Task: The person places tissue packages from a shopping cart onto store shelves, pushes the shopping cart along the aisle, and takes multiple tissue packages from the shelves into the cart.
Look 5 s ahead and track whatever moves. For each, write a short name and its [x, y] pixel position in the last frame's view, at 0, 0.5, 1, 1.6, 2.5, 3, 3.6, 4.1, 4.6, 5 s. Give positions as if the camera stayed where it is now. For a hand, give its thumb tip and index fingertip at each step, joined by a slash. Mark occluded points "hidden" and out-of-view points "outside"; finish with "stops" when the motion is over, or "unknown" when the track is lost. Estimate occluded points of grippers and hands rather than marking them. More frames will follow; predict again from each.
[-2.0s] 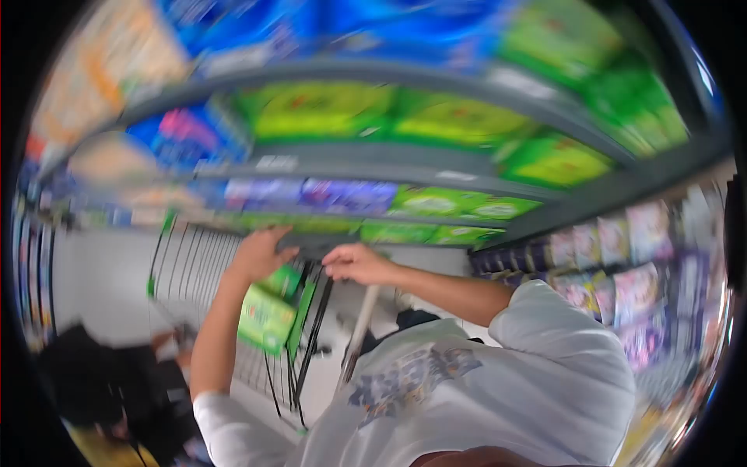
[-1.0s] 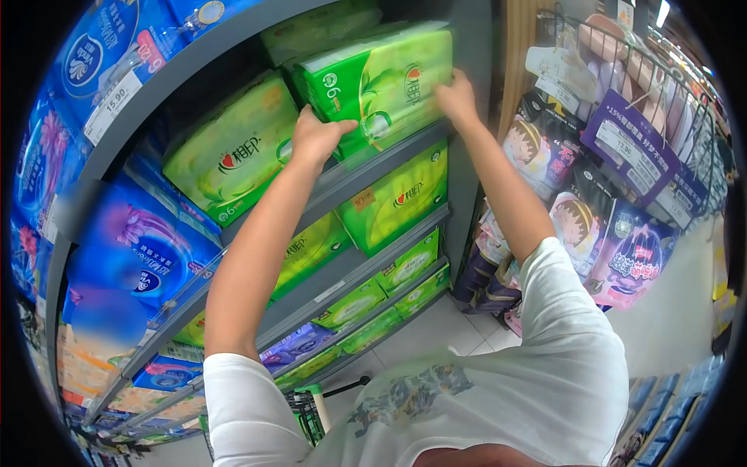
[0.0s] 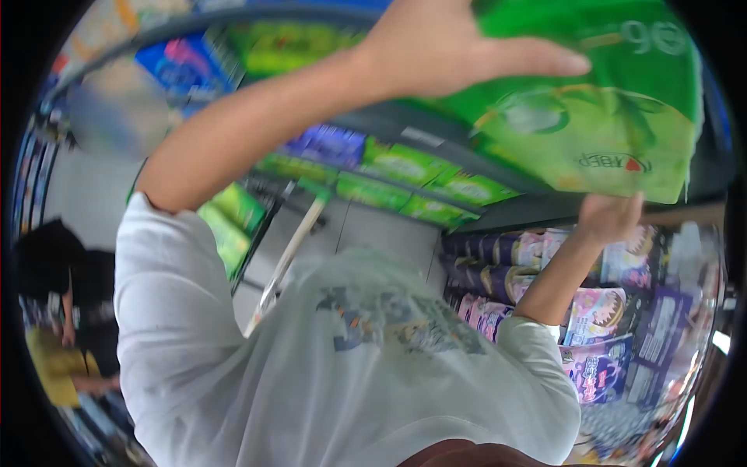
green tissue pack: [584, 105] [218, 166] [203, 189] [225, 194] stops
blue Vinda tissue pack: outside outside outside outside outside outside outside hidden [137, 150] [170, 230]
left hand: [584, 133]/outside [132, 184]/[122, 129] [171, 192]/[175, 182] [202, 192]/[199, 178] [236, 31]/[246, 8] unknown
right hand: [631, 194]/[635, 155] [285, 175]/[289, 136] [208, 213]/[222, 186] [227, 215]/[244, 196] [336, 126]/[341, 110] outside outside outside [192, 56]/[192, 24] [166, 210]/[177, 196]

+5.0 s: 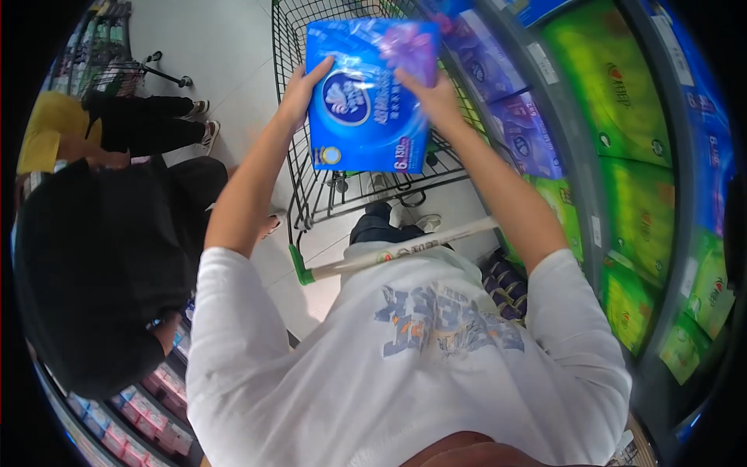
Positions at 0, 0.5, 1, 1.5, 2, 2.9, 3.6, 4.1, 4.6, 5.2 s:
blue Vinda tissue pack: [369, 96] [343, 103] [345, 103] [368, 108] stops
blue Vinda tissue pack: hidden hidden hidden hidden hidden hidden hidden hidden [623, 136] [353, 98]
left hand: [331, 61]/[330, 65] [318, 83]/[307, 87] [329, 127]/[317, 113] [404, 45]/[399, 30] unknown
right hand: [397, 76]/[410, 67] [360, 81]/[384, 76] [377, 142]/[388, 135] [487, 155]/[490, 138] [724, 200]/[725, 187] unknown

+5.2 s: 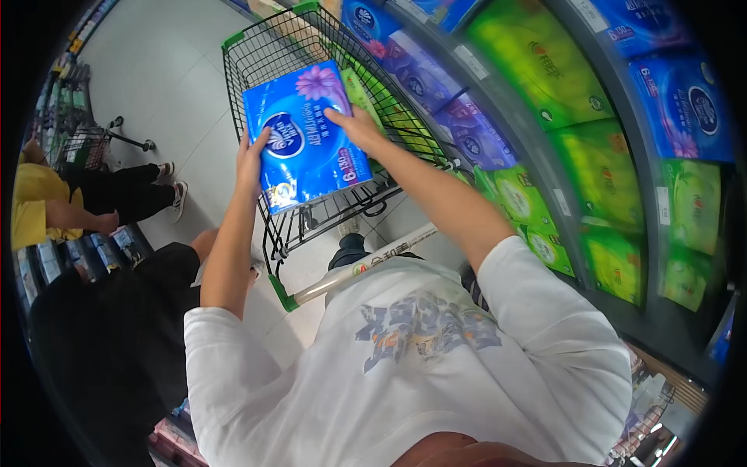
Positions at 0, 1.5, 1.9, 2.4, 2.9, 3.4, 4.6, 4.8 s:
blue Vinda tissue pack: [306, 134] [278, 149] stops
left hand: [271, 131]/[263, 122] [619, 127]/[620, 122] [511, 184]/[511, 172] [409, 220]/[403, 207] [397, 201]/[387, 201] [358, 159]/[346, 167] [269, 48]/[265, 61] [263, 43]/[258, 56]
right hand: [329, 113]/[339, 109] [601, 222]/[596, 212] [542, 234]/[541, 229] [482, 202]/[480, 201] [467, 186]/[473, 177] [437, 146]/[438, 155] [343, 31]/[360, 51] [335, 24]/[351, 42]

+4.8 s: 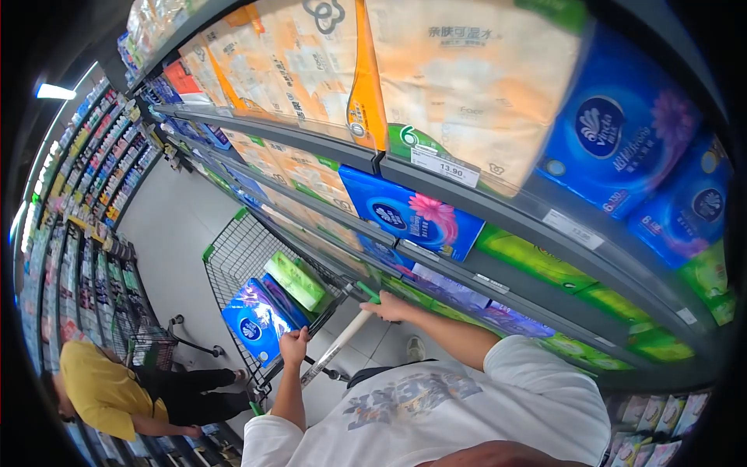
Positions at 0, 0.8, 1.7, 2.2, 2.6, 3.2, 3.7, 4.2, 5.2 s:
cream and orange tissue pack: [467, 88] [467, 88] [483, 77] [492, 76] [503, 81] [521, 82] [565, 96] [277, 164] [282, 269]
left hand: [307, 327]/[308, 337] [275, 316]/[278, 320] [360, 123]/[359, 82] [389, 109]/[369, 61] [395, 97]/[382, 55] [390, 145]/[380, 80] [206, 174]/[171, 106] [126, 217]/[127, 182] [259, 288]/[252, 281]
right hand: [362, 305]/[381, 307] [319, 287]/[339, 288] [487, 130]/[577, 121] [490, 135]/[545, 101] [506, 152]/[555, 114] [520, 181]/[572, 143] [547, 179]/[586, 160] [208, 170]/[233, 152] [261, 262]/[270, 256]

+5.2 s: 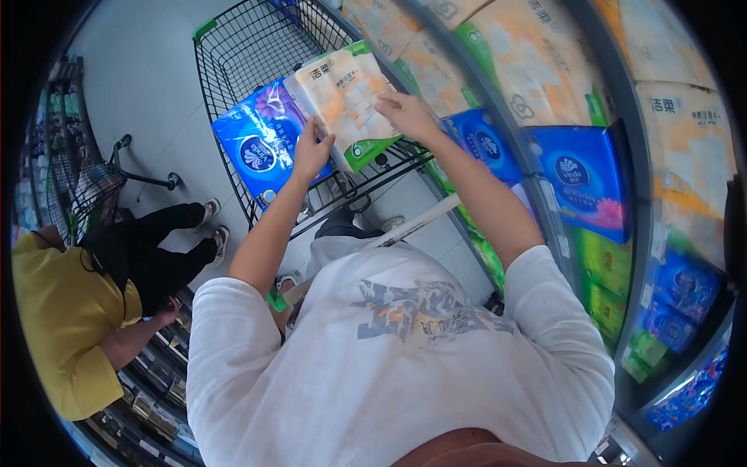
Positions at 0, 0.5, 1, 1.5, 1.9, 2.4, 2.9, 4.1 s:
left hand: [331, 136]/[313, 117] [336, 115]/[313, 108] [323, 112]/[311, 115] [345, 146]/[327, 125] [369, 122]/[366, 110] [308, 180]/[305, 176] [323, 211]/[315, 218] [312, 187]/[312, 192]
right hand: [377, 108]/[383, 99] [413, 153]/[415, 148] [415, 158]/[415, 156] [414, 163]/[416, 159] [473, 181]/[471, 175] [501, 201]/[498, 196] [477, 187]/[491, 172] [467, 156]/[484, 150]

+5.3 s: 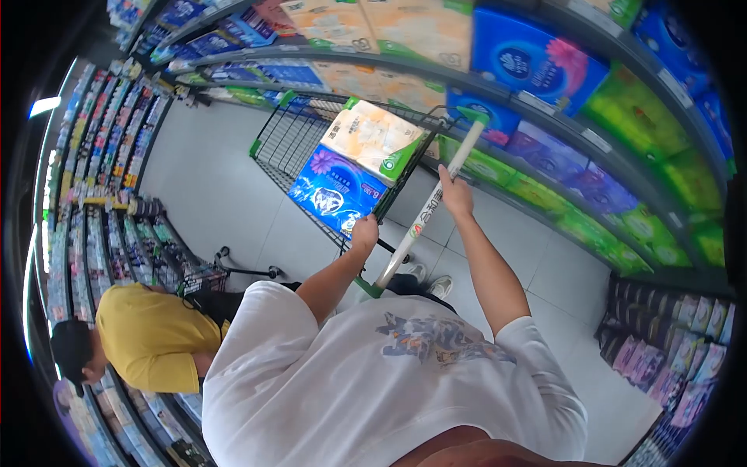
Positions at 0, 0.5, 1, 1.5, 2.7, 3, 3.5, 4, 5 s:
wide cream Face tissue pack: [333, 23] [333, 23] [333, 23] [333, 23] [333, 23] [333, 23] [323, 26] [333, 24] [289, 118]
left hand: [371, 216]/[379, 224] [384, 223]/[389, 232] [386, 231]/[386, 232] [237, 238]/[236, 241] [254, 163]/[256, 169] [254, 147]/[256, 147] [249, 21]/[254, 15] [243, 37]/[246, 24] [217, 85]/[231, 71]
right hand: [442, 168]/[444, 186] [458, 172]/[455, 189] [442, 222]/[463, 226] [413, 237]/[432, 247] [426, 244]/[436, 256] [408, 200]/[425, 204] [273, 16]/[291, 4] [273, 31]/[288, 23] [244, 118]/[255, 114]

